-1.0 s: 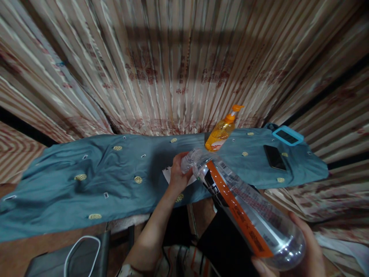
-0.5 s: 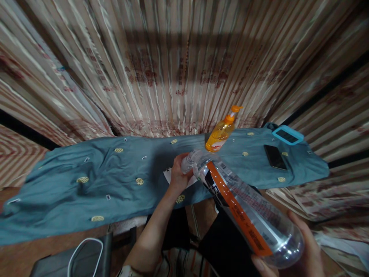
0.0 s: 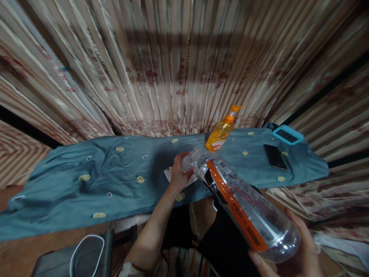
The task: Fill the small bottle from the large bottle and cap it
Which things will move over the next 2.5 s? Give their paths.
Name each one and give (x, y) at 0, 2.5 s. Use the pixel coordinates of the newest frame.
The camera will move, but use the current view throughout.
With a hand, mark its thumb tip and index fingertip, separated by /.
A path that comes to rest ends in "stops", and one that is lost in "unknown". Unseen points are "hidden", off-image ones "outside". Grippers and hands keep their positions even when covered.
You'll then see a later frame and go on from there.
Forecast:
large clear bottle with orange label: (246, 209) (254, 207)
right hand: (249, 241)/(289, 215) (259, 236)/(294, 207)

